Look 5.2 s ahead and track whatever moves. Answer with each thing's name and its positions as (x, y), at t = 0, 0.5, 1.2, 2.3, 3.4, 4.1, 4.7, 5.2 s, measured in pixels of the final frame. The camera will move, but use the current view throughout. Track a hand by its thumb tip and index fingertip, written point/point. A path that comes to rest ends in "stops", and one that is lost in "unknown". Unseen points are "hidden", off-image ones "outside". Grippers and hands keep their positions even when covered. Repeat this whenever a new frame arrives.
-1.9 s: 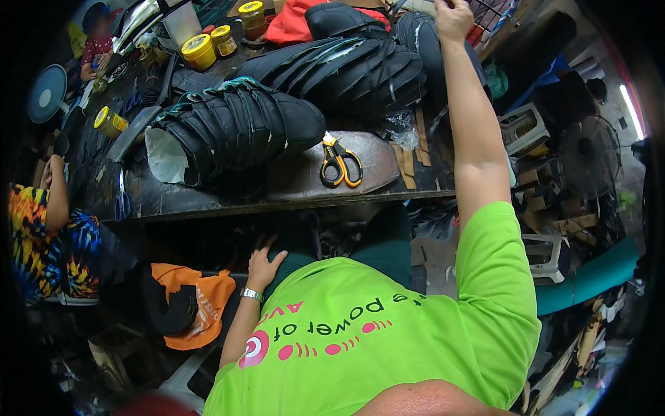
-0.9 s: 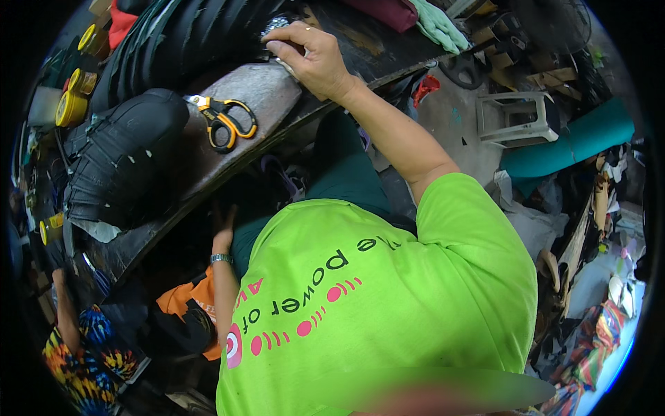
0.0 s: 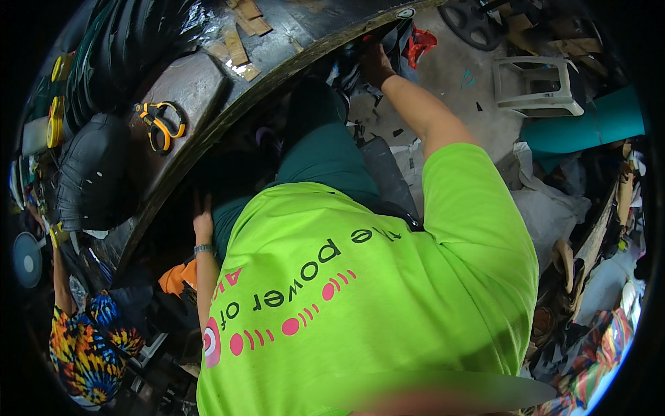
left hand: (216, 204)/(204, 191) (208, 198)/(195, 190) (267, 192)/(275, 176) (307, 25)/outside (289, 25)/(276, 16) (295, 24)/(272, 23) (280, 54)/(238, 47) unknown
right hand: (365, 65)/(368, 58) (403, 100)/(406, 98) (359, 106)/(357, 100) (336, 40)/(320, 18) (431, 107)/(427, 114) (449, 87)/(447, 72) (468, 67)/(463, 53) (476, 61)/(466, 49)

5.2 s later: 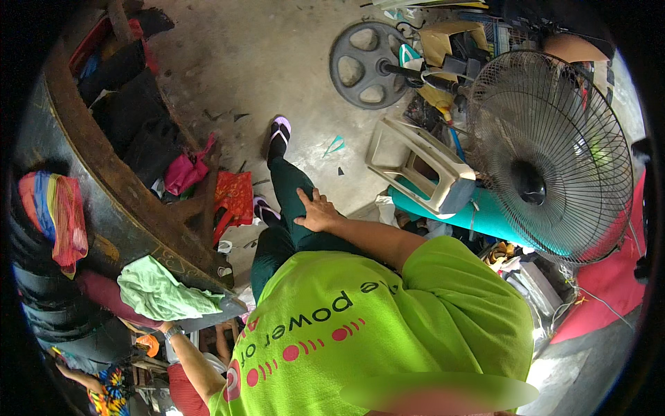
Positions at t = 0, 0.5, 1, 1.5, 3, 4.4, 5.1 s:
right hand: (297, 222)/(301, 188) (306, 220)/(307, 185) (305, 221)/(304, 186) (308, 219)/(306, 185) (273, 237)/(267, 230) (178, 313)/(167, 312) (180, 322)/(164, 317)

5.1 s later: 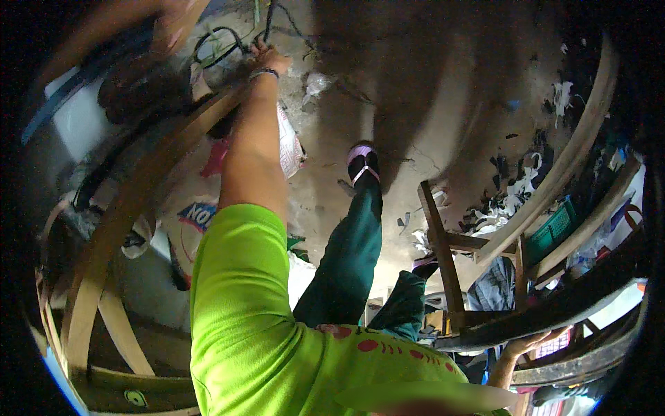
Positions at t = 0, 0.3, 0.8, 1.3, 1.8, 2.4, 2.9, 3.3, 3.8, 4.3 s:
long black strap: (244, 44) (244, 44) (244, 44) (290, 34) (553, 340) outside outside outside outside outside
left hand: (287, 57)/(271, 47) (295, 58)/(282, 48) (377, 114)/(378, 107) (303, 48)/(289, 44) (447, 179)/(448, 164) outside/(487, 410) (462, 412)/(466, 406) (456, 382)/(454, 374) (489, 383)/(488, 376) (525, 375)/(526, 367)

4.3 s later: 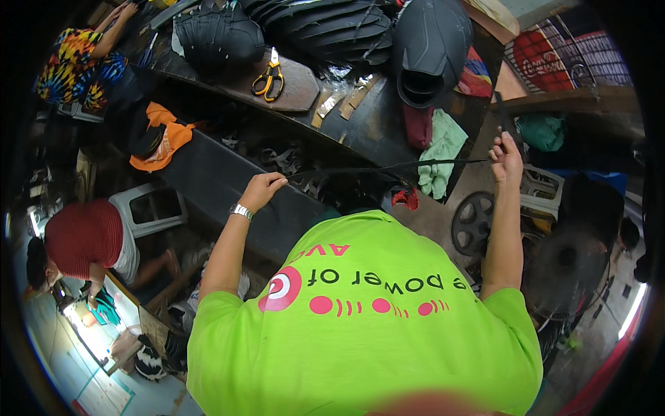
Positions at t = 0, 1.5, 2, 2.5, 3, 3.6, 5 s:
large stack of black shoe uppers with teal lining: (218, 40) (233, 49) (233, 58) (232, 57) (234, 58) (224, 58) (248, 59)
left hand: (284, 181)/(282, 182) (211, 52)/(221, 45) (227, 49)/(238, 46) (234, 43)/(245, 42) (232, 45)/(243, 44) (210, 42)/(220, 42) (228, 61)/(240, 57)
right hand: (504, 132)/(500, 129) (290, 48)/(272, 47) (264, 63)/(255, 65) (258, 64)/(249, 64) (260, 62)/(253, 64) (254, 62)/(252, 63) (284, 78)/(300, 65)

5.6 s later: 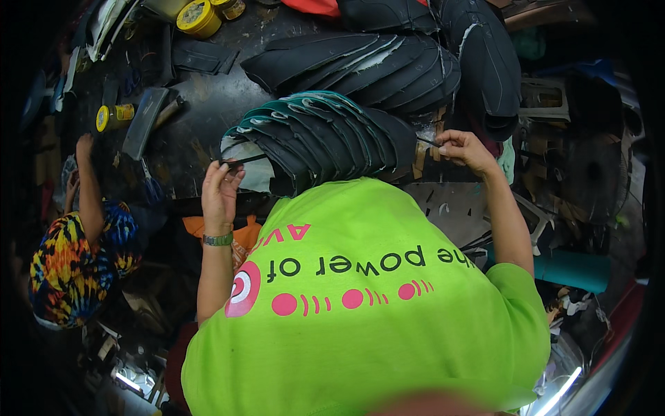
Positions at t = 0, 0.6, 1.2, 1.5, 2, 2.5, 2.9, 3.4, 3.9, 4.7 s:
thin black and grey strap: (457, 47) (457, 47) (457, 47) (472, 81) (533, 98) (481, 172) (463, 257) (473, 245) stops
left hand: (223, 167)/(228, 163) (211, 108)/(206, 103) (331, 90)/(330, 34) (330, 90)/(329, 35) (432, 99)/(466, 48) (464, 131)/(465, 139) (315, 154)/(318, 136) (293, 158)/(282, 122) (292, 158)/(267, 114) unknown
right hand: (440, 149)/(436, 142) (458, 106)/(455, 102) (457, 116)/(456, 116) (467, 115)/(468, 116) (504, 131)/(504, 124) (457, 187)/(444, 168) (481, 242)/(480, 242) (443, 173)/(447, 172) (481, 182)/(480, 180) (464, 176)/(462, 174)

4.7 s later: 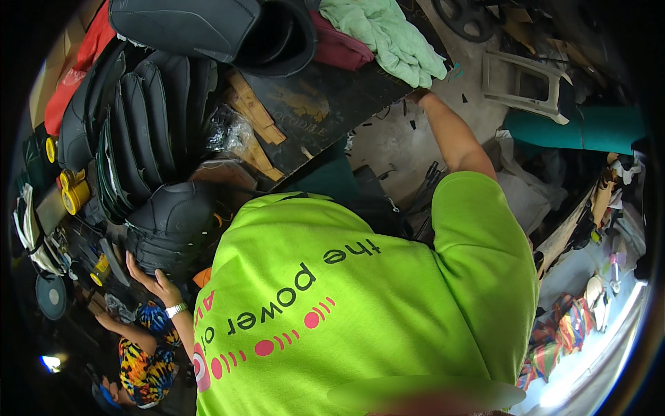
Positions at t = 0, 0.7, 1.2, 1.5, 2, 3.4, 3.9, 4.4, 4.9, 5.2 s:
small stack of black shoe uppers: (83, 114) (83, 114) (83, 114) (83, 114) (83, 114) (83, 114) (95, 108) (64, 242) (128, 308) (147, 289)
right hand: (407, 75)/(408, 73) (391, 85)/(394, 83) (393, 91)/(397, 87) (400, 106)/(405, 105) (369, 132)/(382, 128) (200, 120)/(215, 124) (220, 144)/(227, 148) (156, 176)/(165, 171) (142, 282)/(133, 272) (170, 288)/(142, 301)

